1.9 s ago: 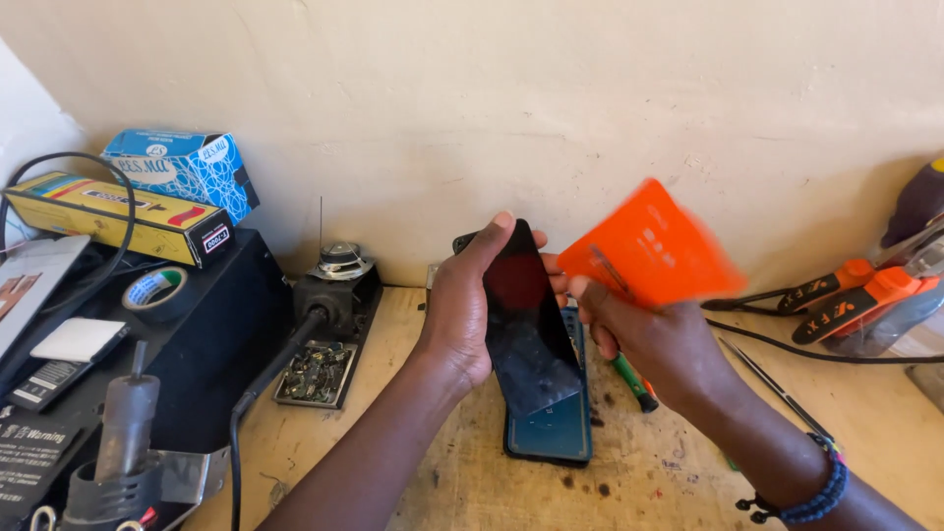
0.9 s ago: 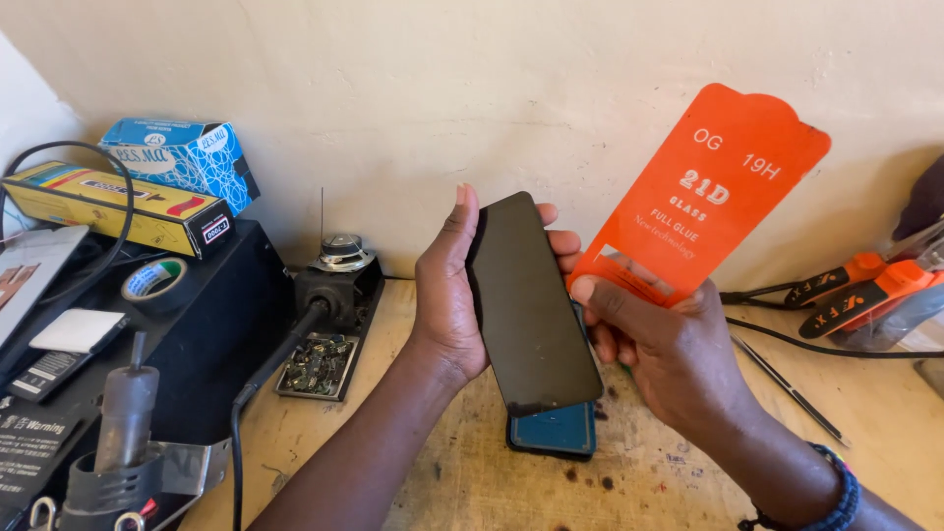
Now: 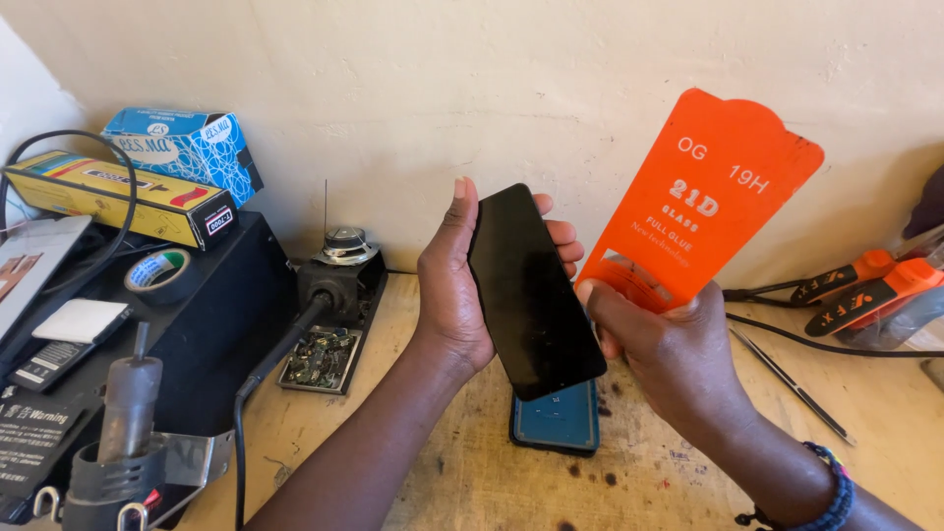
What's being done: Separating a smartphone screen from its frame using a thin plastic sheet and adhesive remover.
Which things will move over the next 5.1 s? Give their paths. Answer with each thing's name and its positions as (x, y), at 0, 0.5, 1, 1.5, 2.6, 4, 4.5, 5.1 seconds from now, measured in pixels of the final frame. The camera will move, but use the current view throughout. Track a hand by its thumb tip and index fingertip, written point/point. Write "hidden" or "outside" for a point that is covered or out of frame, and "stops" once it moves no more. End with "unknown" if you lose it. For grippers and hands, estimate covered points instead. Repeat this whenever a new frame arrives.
black smartphone: (531, 292) (528, 294) (531, 301) (533, 309) (531, 303) (546, 317) (550, 320) (544, 309)
orange plastic sheet: (693, 204) (621, 233) (596, 250) (596, 252) (629, 214) (596, 241) (600, 234) (639, 182)
left hand: (459, 182)/(550, 205) (473, 189)/(543, 212) (474, 195)/(542, 221) (494, 205)/(547, 230) (458, 199)/(553, 223) (501, 223)/(557, 232) (505, 226)/(563, 235) (502, 212)/(557, 223)
right hand: (588, 286)/(615, 333) (587, 289)/(563, 262) (577, 288)/(558, 289) (571, 290)/(556, 264) (556, 270)/(566, 304) (570, 278)/(576, 302) (579, 277)/(578, 298) (592, 272)/(587, 288)

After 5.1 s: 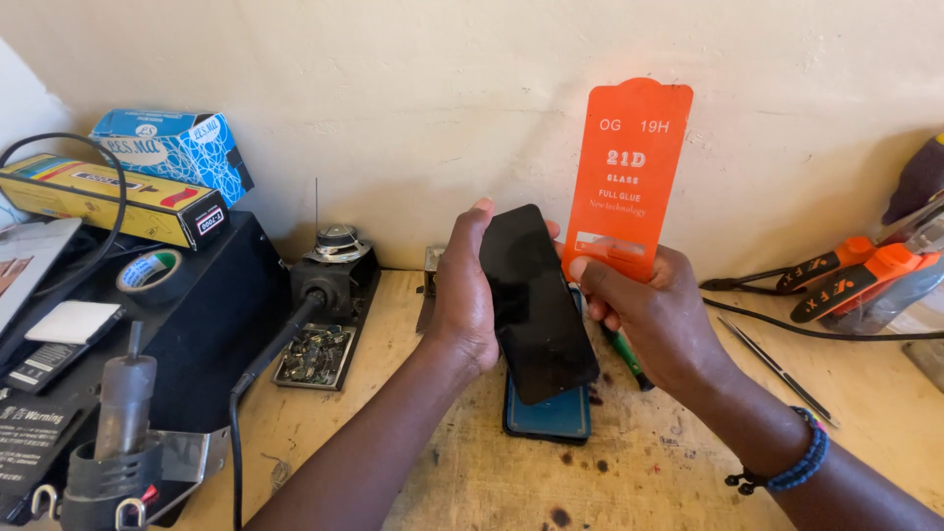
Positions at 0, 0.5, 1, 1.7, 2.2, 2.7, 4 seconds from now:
black smartphone: (534, 304) (537, 313) (524, 304) (537, 339) (525, 320) stops
orange plastic sheet: (624, 177) (582, 210) (593, 190) (622, 247) (623, 232) (589, 250) (603, 280)
clear plastic bottle: hidden hidden outside outside outside (640, 176) (644, 172)
left hand: (490, 209)/(545, 219) (496, 217)/(554, 234) (477, 195)/(519, 206) (510, 209)/(572, 264) (497, 195)/(569, 262) (494, 201)/(553, 268) (497, 196)/(540, 246)
right hand: (580, 266)/(576, 283) (561, 260)/(563, 287) (672, 194)/(632, 238) (938, 267)/outside outside (621, 216)/(573, 230) (619, 208)/(574, 229)

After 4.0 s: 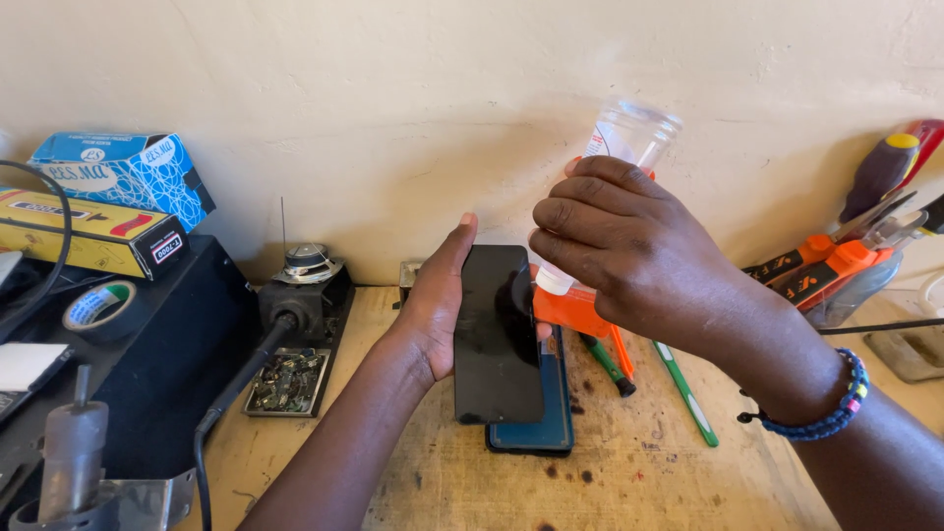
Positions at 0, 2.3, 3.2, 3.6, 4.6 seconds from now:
black smartphone: (496, 333) (499, 320) (501, 319) (505, 322) (495, 313)
orange plastic sheet: (578, 288) (595, 222) (579, 238) (578, 253) (569, 271)
clear plastic bottle: (611, 184) (927, 292) stops
left hand: (468, 208)/(514, 256) (454, 204)/(517, 237) (449, 209)/(511, 236) (438, 216)/(480, 230) (420, 210)/(461, 226)

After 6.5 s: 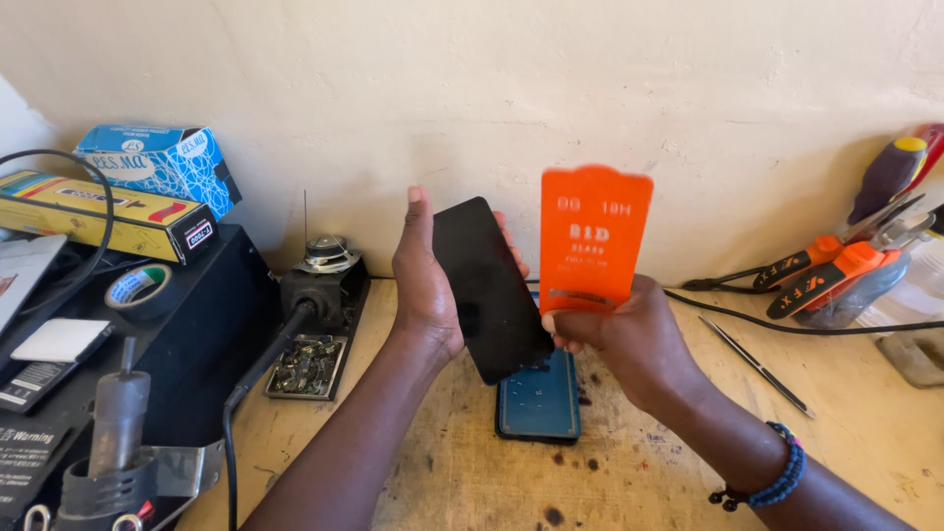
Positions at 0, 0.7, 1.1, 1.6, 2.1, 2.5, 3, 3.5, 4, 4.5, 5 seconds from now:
black smartphone: (490, 291) (527, 316) (531, 321) (547, 334) (550, 334) (531, 320) (523, 324) (525, 317) (523, 314) (493, 290) (482, 285)
orange plastic sheet: (590, 240) (611, 211) (614, 215) (632, 196) (622, 178) (632, 174) (634, 157) (633, 191) (602, 202) (552, 222) (559, 246)
left hand: (421, 187)/(507, 216) (490, 211)/(545, 234) (498, 222)/(553, 242) (525, 240)/(575, 256) (521, 233)/(579, 254) (504, 216)/(560, 245) (487, 212)/(573, 250) (482, 213)/(556, 240) (476, 210)/(521, 217) (443, 201)/(481, 210) (431, 197)/(492, 209)
right hand: (557, 320)/(546, 299) (556, 288)/(563, 262) (556, 283)/(569, 266) (566, 272)/(584, 267) (563, 253)/(579, 257) (577, 228)/(569, 261) (559, 246)/(555, 273) (566, 256)/(561, 271) (561, 259)/(564, 289) (544, 290)/(548, 310) (549, 314)/(544, 324)

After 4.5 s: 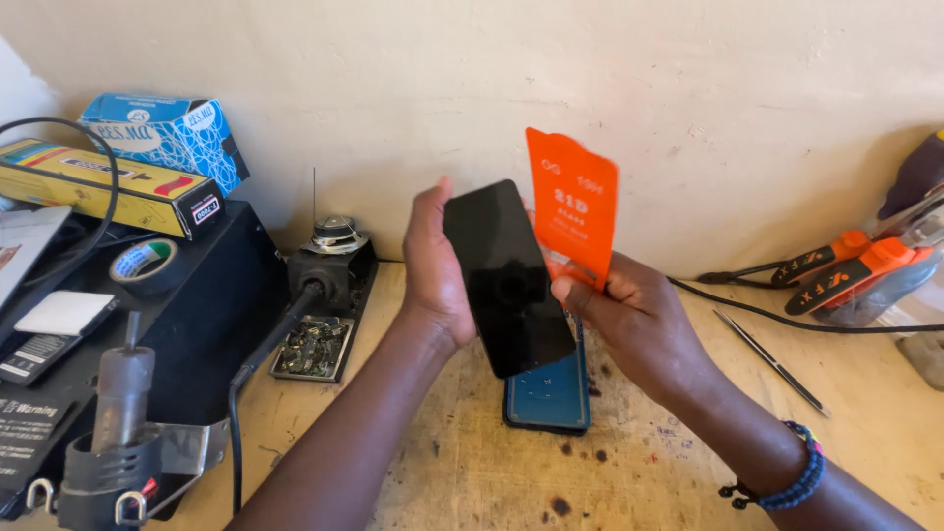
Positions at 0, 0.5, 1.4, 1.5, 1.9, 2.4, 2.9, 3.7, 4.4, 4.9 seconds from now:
black smartphone: (507, 277) (497, 272) (481, 259) (485, 250) (489, 257) (492, 261) (488, 257) (486, 257) stops
orange plastic sheet: (572, 209) (576, 235) (604, 233) (616, 228) (611, 228) (605, 231) (596, 227) (578, 250) (584, 256) (596, 263)
left hand: (460, 184)/(498, 194) (448, 179)/(511, 194) (404, 179)/(482, 189) (390, 166)/(486, 178) (426, 180)/(505, 197) (430, 190)/(502, 204) (417, 186)/(493, 199) (417, 190)/(495, 200) (408, 194)/(489, 207) (414, 200)/(480, 201)
right hand: (560, 280)/(564, 300) (564, 304)/(558, 314) (559, 302)/(556, 299) (566, 294)/(560, 291) (558, 299)/(552, 292) (551, 304)/(541, 295) (563, 296)/(550, 275) (537, 327)/(525, 296) (525, 328)/(529, 328) (524, 324)/(521, 337)

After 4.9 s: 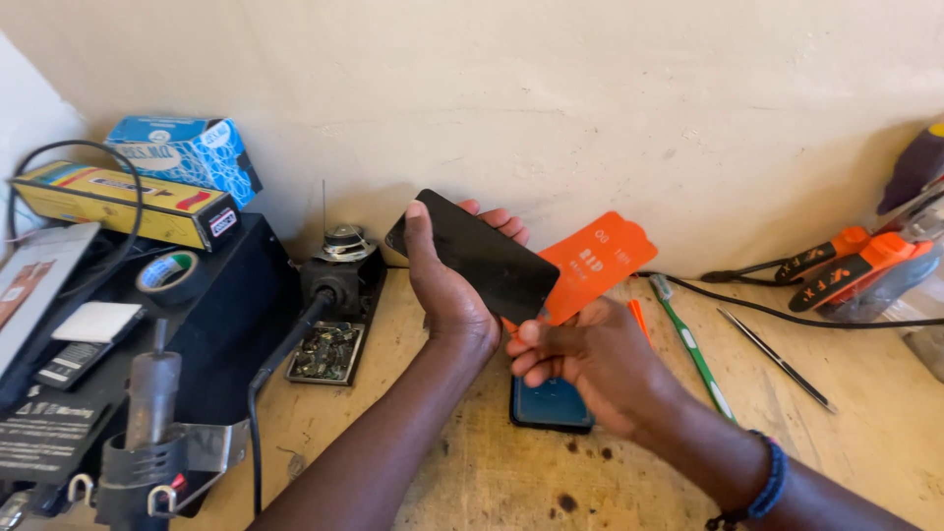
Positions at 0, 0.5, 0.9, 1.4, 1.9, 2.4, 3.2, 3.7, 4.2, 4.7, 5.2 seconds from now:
black smartphone: (479, 257) (572, 217) (606, 323) (572, 297) (562, 281) (559, 278) (570, 277) (588, 248) (591, 246) (605, 241) (612, 247)
orange plastic sheet: (590, 265) (687, 145) (607, 176) (597, 158) (680, 126) (664, 140) (649, 169) (676, 185) (669, 183) (775, 138) (775, 205)
left hand: (410, 211)/(475, 209) (578, 298)/(550, 193) (527, 209)/(578, 246) (540, 215)/(635, 286) (521, 209)/(618, 256) (513, 207)/(607, 241) (559, 221)/(597, 252) (563, 240)/(593, 253) (562, 241)/(592, 258) (584, 263)/(597, 248) (588, 272)/(599, 252)
right hand: (522, 327)/(520, 339) (660, 215)/(658, 215) (660, 240)/(641, 237) (644, 214)/(629, 237) (633, 227)/(633, 242) (609, 250)/(614, 263) (591, 263)/(584, 258) (604, 269)/(592, 255) (597, 267)/(583, 250) (662, 220)/(653, 213) (678, 214)/(664, 211)

